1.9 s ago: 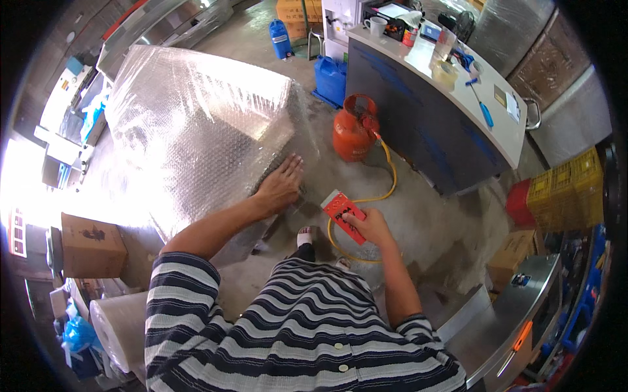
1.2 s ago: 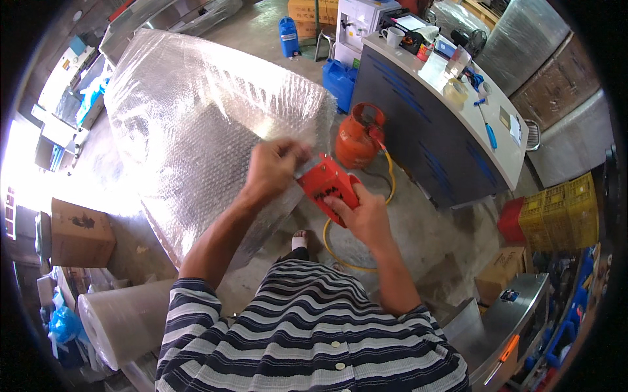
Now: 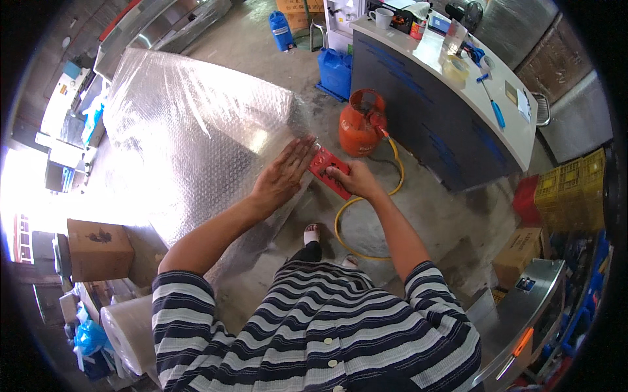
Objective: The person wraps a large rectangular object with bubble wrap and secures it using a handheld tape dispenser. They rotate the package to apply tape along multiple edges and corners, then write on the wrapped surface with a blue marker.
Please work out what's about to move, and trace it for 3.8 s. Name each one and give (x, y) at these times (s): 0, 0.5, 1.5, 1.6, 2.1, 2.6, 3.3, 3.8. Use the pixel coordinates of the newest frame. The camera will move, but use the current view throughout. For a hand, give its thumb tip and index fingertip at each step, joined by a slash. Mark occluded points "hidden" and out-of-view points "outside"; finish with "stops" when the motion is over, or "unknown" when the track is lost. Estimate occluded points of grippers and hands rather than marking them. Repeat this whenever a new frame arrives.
red handheld tape dispenser: (330, 170) (318, 157) (358, 197) (350, 194) (326, 133) (317, 142) (317, 145) (327, 166)
left hand: (302, 179)/(313, 147) (293, 171)/(305, 144) (342, 173)/(346, 171) (331, 167)/(336, 168) (298, 84)/(293, 76) (301, 106)/(303, 72) (299, 111)/(306, 104) (295, 109)/(319, 93)
right hand: (326, 171)/(336, 176) (321, 166)/(328, 159) (359, 212)/(369, 197) (354, 207)/(361, 193) (333, 134)/(329, 141) (323, 143)/(319, 146) (320, 143)/(322, 151) (327, 164)/(333, 174)

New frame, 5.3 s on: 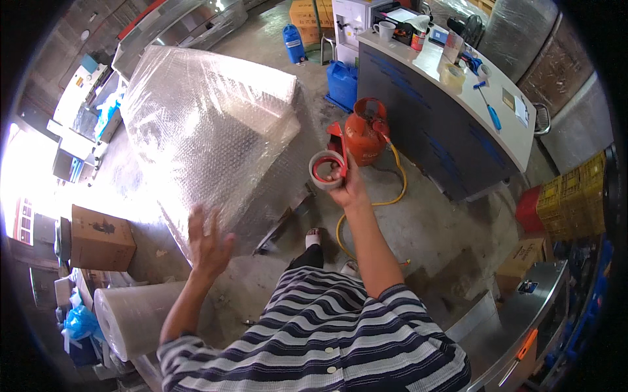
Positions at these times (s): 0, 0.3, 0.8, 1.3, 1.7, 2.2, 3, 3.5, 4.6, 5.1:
red handheld tape dispenser: (333, 160) (311, 160) (258, 237) (231, 288) (249, 274) (246, 300) (219, 288) (154, 246) (113, 168) (114, 128)
left hand: (230, 236)/(215, 209) (199, 246)/(183, 234) (192, 240)/(188, 224) (224, 243)/(200, 218) (228, 245)/(202, 215) (231, 243)/(205, 211) (184, 253)/(181, 235) (140, 260)/(147, 249) (111, 190)/(117, 190) (111, 152)/(115, 153)
right hand: (349, 151)/(338, 155) (323, 148)/(313, 157) (267, 218)/(263, 239) (237, 269)/(235, 289) (238, 261)/(251, 272) (231, 305)/(256, 292) (214, 278)/(220, 287) (161, 232)/(151, 248) (116, 160)/(113, 168) (116, 124)/(113, 130)

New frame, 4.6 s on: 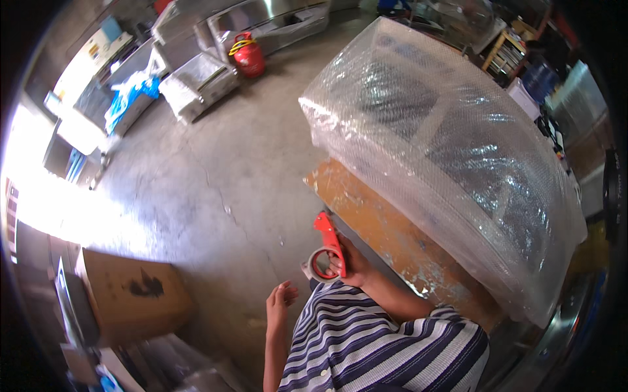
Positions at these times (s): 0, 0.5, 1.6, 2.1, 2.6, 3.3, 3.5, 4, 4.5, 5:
red handheld tape dispenser: (327, 250) (280, 135) (317, 45) (338, 41) (351, 44) (372, 51) (371, 55) (359, 64) (360, 71) (361, 74)
left hand: (279, 285)/(288, 280) (210, 173)/(219, 178) (327, 32)/(332, 41) (348, 41)/(346, 44) (363, 53)/(361, 56) (396, 72)/(395, 73) (395, 74)/(393, 75) (386, 92)/(408, 92) (374, 67)/(390, 70) (364, 67)/(399, 61)
right hand: (341, 233)/(335, 252) (295, 129)/(283, 140) (310, 40)/(322, 51) (331, 35)/(337, 48) (350, 39)/(343, 46) (374, 48)/(366, 47) (373, 52)/(366, 50) (362, 60)/(351, 59) (359, 67)/(351, 70) (358, 70)/(351, 73)

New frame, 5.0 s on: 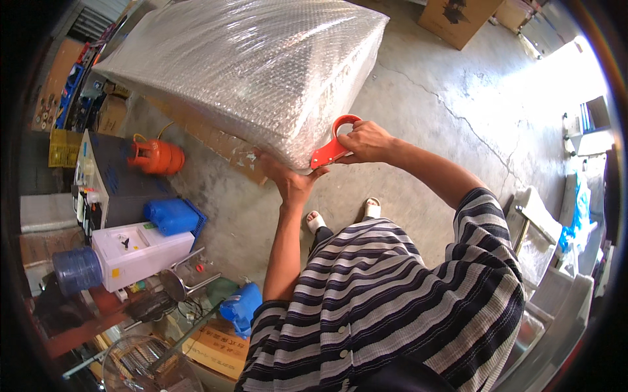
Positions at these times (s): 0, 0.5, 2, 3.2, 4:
red handheld tape dispenser: (334, 146) (340, 143) (391, 155) (409, 192) (338, 187)
left hand: (330, 168)/(263, 155) (329, 167)/(266, 148) (320, 149)/(265, 146) (378, 149)/(373, 142) (270, 175)/(270, 170)
right hand: (340, 161)/(350, 143) (344, 159)/(354, 141) (391, 152)/(394, 170) (412, 204)/(419, 197) (336, 206)/(359, 198)

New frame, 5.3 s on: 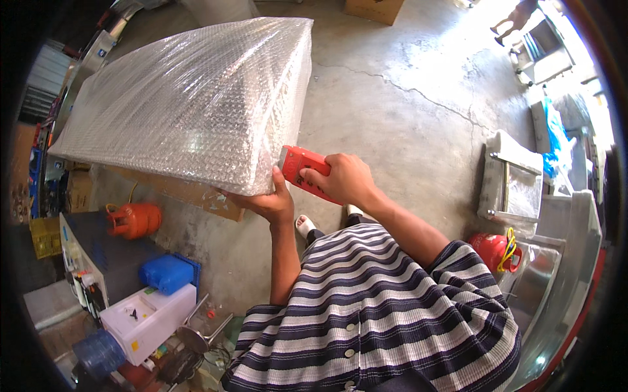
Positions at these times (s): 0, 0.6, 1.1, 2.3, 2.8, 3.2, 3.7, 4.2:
red handheld tape dispenser: (307, 171) (349, 215) (321, 225) (304, 170) (312, 159) (313, 171) (323, 181) (315, 184)
left hand: (273, 169)/(228, 181) (282, 160)/(224, 177) (296, 230)/(299, 219) (300, 198)/(247, 190) (291, 170)/(244, 187) (292, 173)/(247, 189) stops
right hand: (304, 174)/(329, 176) (349, 216)/(362, 218) (330, 239)/(339, 218) (311, 180)/(319, 163) (315, 171)/(324, 156) (313, 180)/(328, 174) (317, 177)/(330, 183) (311, 178)/(321, 188)

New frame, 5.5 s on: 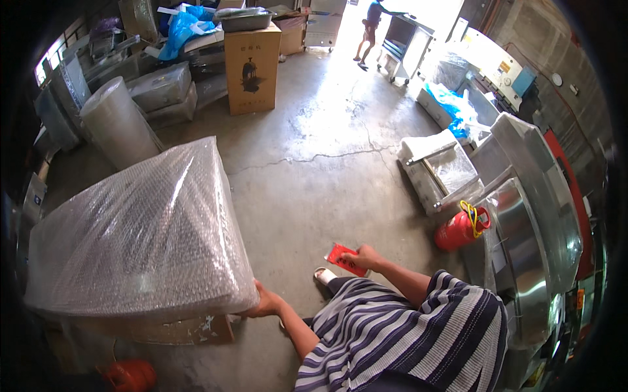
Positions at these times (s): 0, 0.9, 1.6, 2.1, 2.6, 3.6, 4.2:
red handheld tape dispenser: (346, 259) (339, 218) (319, 221) (322, 192) (277, 158) (240, 169) (238, 195)
left hand: (251, 280)/(230, 310) (266, 302)/(255, 320) (286, 255)/(266, 251) (309, 166)/(302, 168) (254, 130)/(255, 136) (188, 167)/(173, 155) (232, 193)/(218, 169)
right hand: (340, 256)/(354, 263) (334, 204)/(345, 219) (329, 204)/(309, 226) (330, 192)/(327, 194) (282, 156)/(285, 162) (240, 163)/(250, 171) (234, 191)/(243, 198)

